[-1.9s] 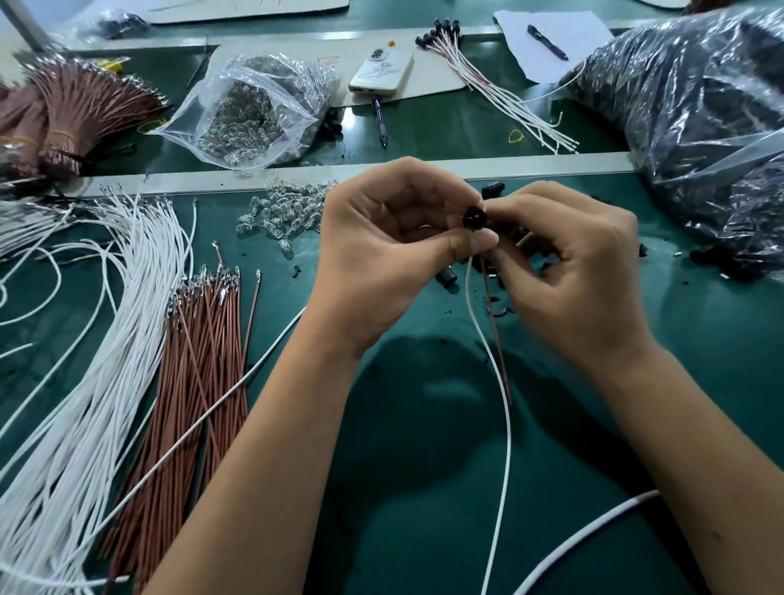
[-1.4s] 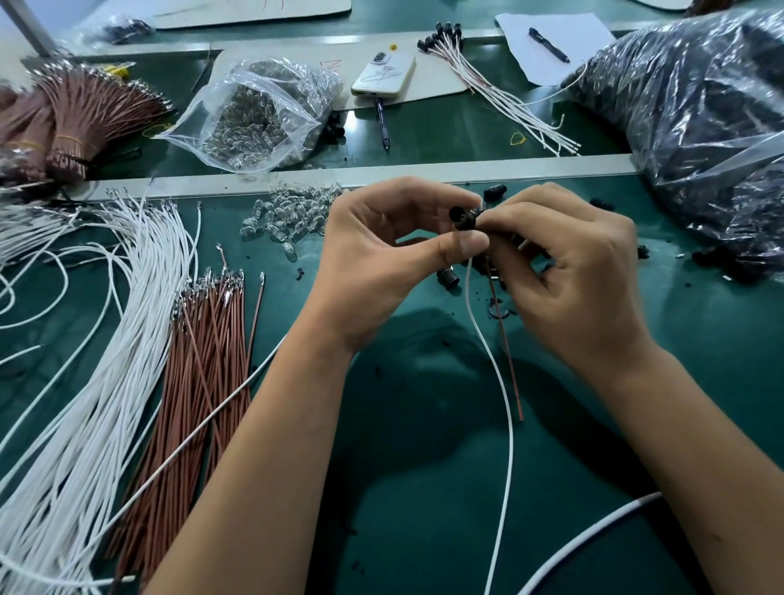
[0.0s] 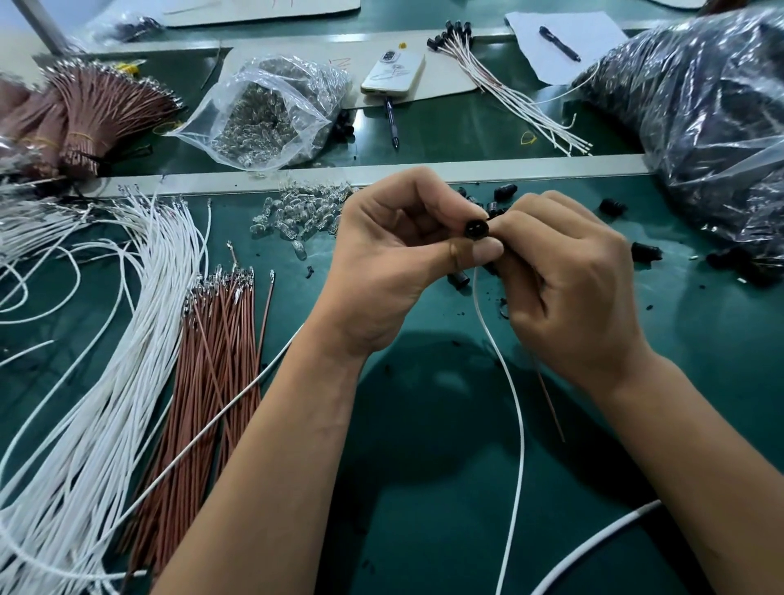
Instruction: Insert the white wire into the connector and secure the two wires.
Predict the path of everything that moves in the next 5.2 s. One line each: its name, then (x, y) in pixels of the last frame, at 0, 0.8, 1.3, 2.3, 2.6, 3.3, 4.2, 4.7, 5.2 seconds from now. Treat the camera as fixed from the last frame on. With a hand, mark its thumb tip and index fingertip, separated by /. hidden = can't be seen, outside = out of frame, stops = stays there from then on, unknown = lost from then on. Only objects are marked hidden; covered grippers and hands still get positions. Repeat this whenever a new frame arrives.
black connector socket: (477, 228) (470, 205) (461, 205) (342, 196) (358, 199) (436, 215) (451, 230) (454, 241) (458, 247)
white wire: (519, 417) (517, 400) (521, 405) (431, 402) (432, 404) (446, 412) (448, 425) (443, 434) (416, 442)
brown wire: (524, 341) (511, 343) (520, 356) (413, 312) (410, 304) (421, 313) (403, 337) (391, 353) (384, 368)
small clear bulb: hidden hidden (375, 195) (374, 195) (397, 197) (480, 204) (464, 224) (463, 228) (466, 237)
left hand: (489, 260)/(466, 227) (490, 235)/(464, 215) (475, 227)/(460, 213) (353, 199)/(343, 202) (376, 205)/(362, 197) (449, 237)/(439, 208) (456, 247)/(450, 223) (454, 253)/(446, 239) (458, 266)/(450, 250)
right hand: (495, 228)/(487, 244) (480, 237)/(484, 260) (466, 240)/(471, 271) (374, 175)/(383, 177) (378, 187)/(376, 185) (494, 199)/(475, 197) (482, 223)/(473, 219) (475, 237)/(470, 236) (475, 248)/(474, 250)

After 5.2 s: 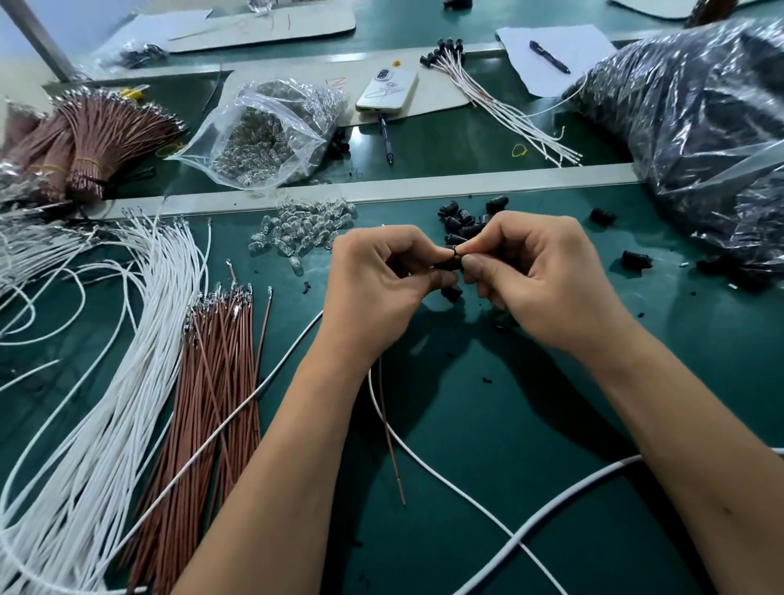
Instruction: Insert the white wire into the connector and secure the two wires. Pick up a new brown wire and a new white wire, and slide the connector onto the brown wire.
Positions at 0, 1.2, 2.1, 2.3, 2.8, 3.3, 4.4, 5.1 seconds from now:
black connector socket: (450, 260) (459, 249) (461, 17) (473, 4) hidden hidden hidden hidden
white wire: (410, 454) (393, 446) (527, 259) (576, 150) (507, 112) (493, 72) hidden hidden
brown wire: (380, 380) (388, 394) (503, 124) (530, 83) hidden hidden hidden hidden
small clear bulb: (454, 252) (465, 237) hidden hidden hidden hidden hidden hidden
white wire: (211, 442) (211, 442) hidden hidden hidden hidden (232, 425) (305, 218)
left hand: (450, 279)/(442, 264) (464, 271)/(449, 258) (486, 17)/(468, 49) (487, 7)/(492, 34) (472, 72)/(478, 82) (433, 136)/(446, 133) (200, 216)/(234, 199) (308, 171)/(332, 195)
right hand: (466, 261)/(465, 263) (467, 233)/(484, 252) (506, 88)/(498, 120) (507, 46)/(509, 50) (478, 56)/(478, 65) (463, 154)/(458, 156) (329, 316)/(319, 312) (413, 124)/(435, 94)

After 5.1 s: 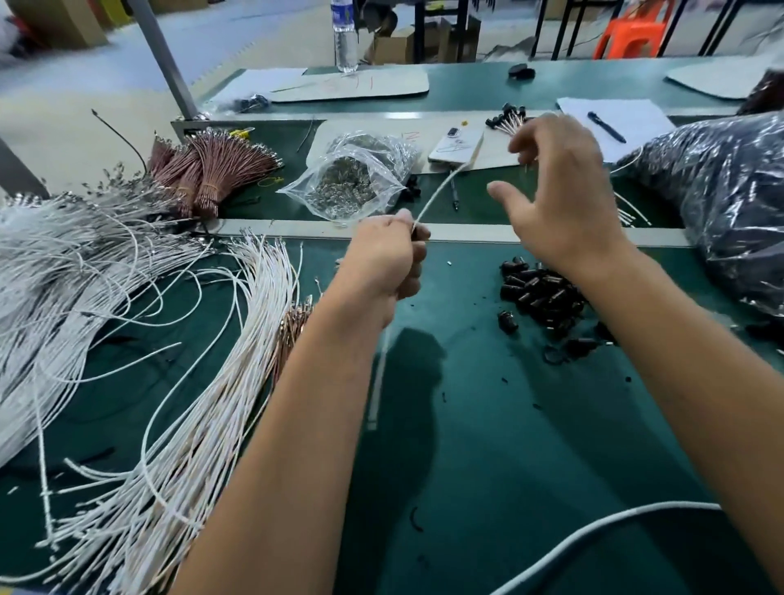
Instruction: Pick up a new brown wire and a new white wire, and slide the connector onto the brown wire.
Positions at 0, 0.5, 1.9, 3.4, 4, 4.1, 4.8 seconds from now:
white wire: (402, 252) (499, 237) (677, 226) (676, 218) (682, 226) (683, 224) (672, 222)
black connector socket: hidden hidden (518, 275) (532, 285) (532, 281) (530, 278) (532, 270)
left hand: (402, 214)/(421, 235) (460, 214)/(485, 222) (513, 283)/(509, 278) (532, 300)/(527, 291) (531, 296)/(530, 282) (529, 292)/(528, 279) (533, 286)/(527, 267)
right hand: (493, 185)/(514, 163) (501, 326)/(511, 343) (574, 262)/(586, 255) (566, 263)/(561, 274) (571, 259)/(564, 274) (568, 261)/(564, 274) (566, 263)/(558, 273)

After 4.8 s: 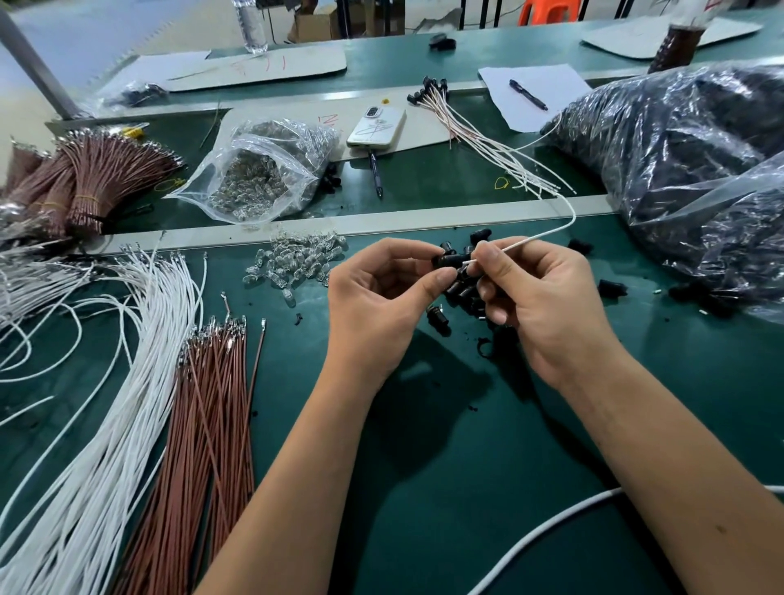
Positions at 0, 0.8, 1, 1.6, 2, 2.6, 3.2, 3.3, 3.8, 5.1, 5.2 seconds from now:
white wire: (566, 200) (581, 199) (581, 199) (574, 199) (562, 204) (556, 203) (567, 180) (545, 174) (548, 191) (586, 204) (584, 204)
left hand: (452, 278)/(441, 258) (442, 275)/(434, 255) (444, 274)/(437, 259) (457, 275)/(446, 272) (446, 264)/(443, 263) (451, 278)/(443, 257) (451, 271)/(429, 268) (460, 277)/(434, 272) (447, 265)/(447, 278) (434, 273)/(431, 260) (434, 271)/(432, 258)
right hand: (482, 249)/(478, 260) (497, 234)/(495, 251) (493, 235)/(491, 252) (488, 241)/(484, 257) (479, 244)/(481, 267) (477, 257)/(472, 262) (484, 258)/(471, 248) (470, 255)/(449, 258) (472, 259)/(461, 274) (501, 234)/(490, 247) (498, 237)/(490, 247)

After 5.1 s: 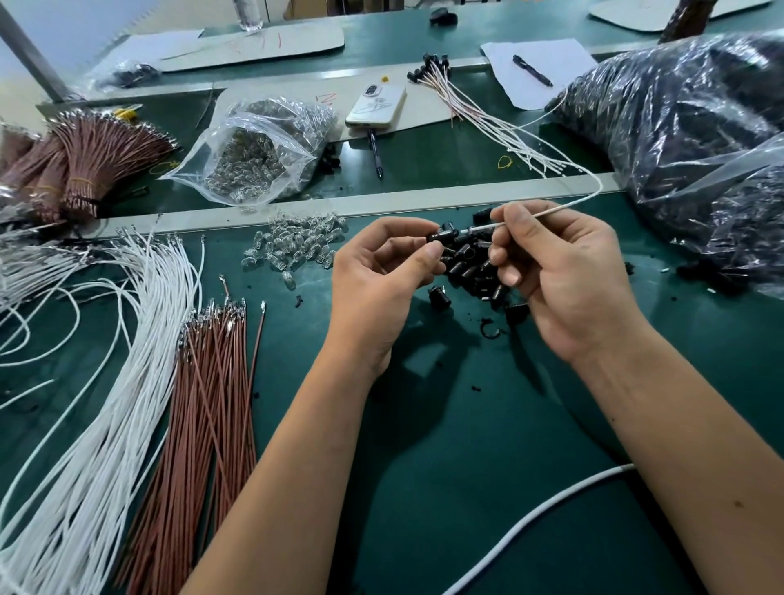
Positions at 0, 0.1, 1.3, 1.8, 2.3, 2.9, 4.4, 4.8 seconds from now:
white wire: (594, 177) (593, 177) (573, 181) (567, 181) (585, 171) (570, 171) (367, 170) (327, 222)
black connector socket: (442, 237) (442, 236) (462, 244) (463, 248) (461, 255) (460, 267) (375, 210) (312, 193)
left hand: (436, 252)/(434, 238) (436, 250)/(434, 237) (455, 263)/(447, 246) (456, 270)/(450, 253) (462, 275)/(451, 266) (465, 281)/(453, 275) (369, 205)/(379, 209) (308, 185)/(322, 191)
right hand: (506, 211)/(494, 224) (502, 214)/(494, 224) (479, 228)/(489, 237) (481, 231)/(479, 243) (473, 227)/(473, 245) (465, 240)/(483, 257) (413, 334)/(428, 355) (416, 424)/(422, 435)

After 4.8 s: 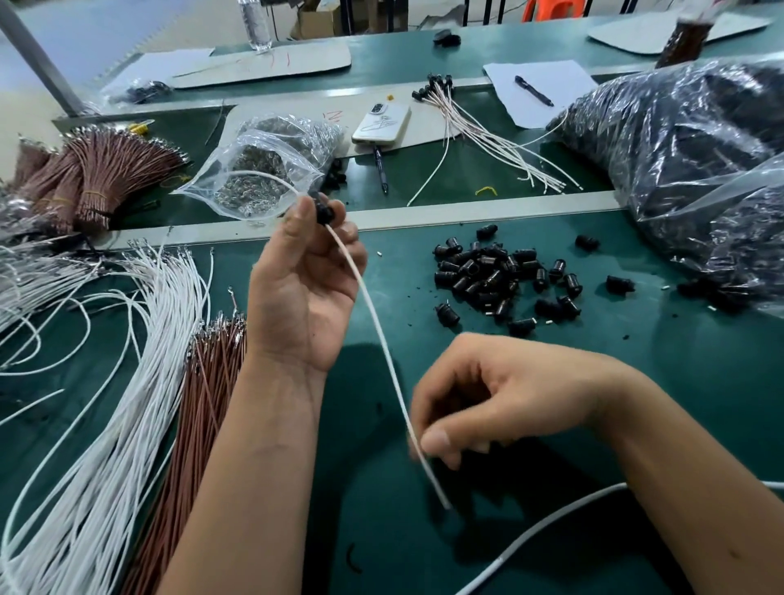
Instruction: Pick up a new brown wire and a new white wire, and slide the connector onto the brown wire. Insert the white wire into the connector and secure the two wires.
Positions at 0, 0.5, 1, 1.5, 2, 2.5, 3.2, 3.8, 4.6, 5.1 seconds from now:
white wire: (337, 239) (433, 392) (330, 454) (259, 484) (381, 446) (415, 442) (409, 454) (402, 457) (381, 465) (387, 462)
black connector socket: (322, 211) (392, 243) (217, 256) (193, 262) (447, 281) (446, 269) (449, 284) (458, 285) (461, 298) (466, 301)
brown wire: (257, 399) (257, 399) (257, 399) (280, 406) (501, 210) (457, 238) (571, 187) (582, 188) (538, 197) (530, 212)
brown wire: hidden hidden hidden hidden (448, 207) (436, 245) stops
left hand: (318, 204)/(331, 210) (390, 232)/(388, 236) (208, 242)/(215, 251) (212, 268)/(194, 263) (460, 298)/(442, 277) (459, 285)/(439, 271) (465, 303)/(447, 283) (461, 302)/(459, 288) (458, 294)/(467, 296) (466, 301)/(474, 293)
right hand: (421, 438)/(427, 450) (409, 373)/(420, 403) (301, 325)/(329, 363) (261, 324)/(279, 329) (535, 162)/(535, 156) (465, 258)/(467, 276) (502, 240)/(510, 230) (484, 251)/(490, 240) (490, 248)/(488, 272) (490, 250)/(488, 272)

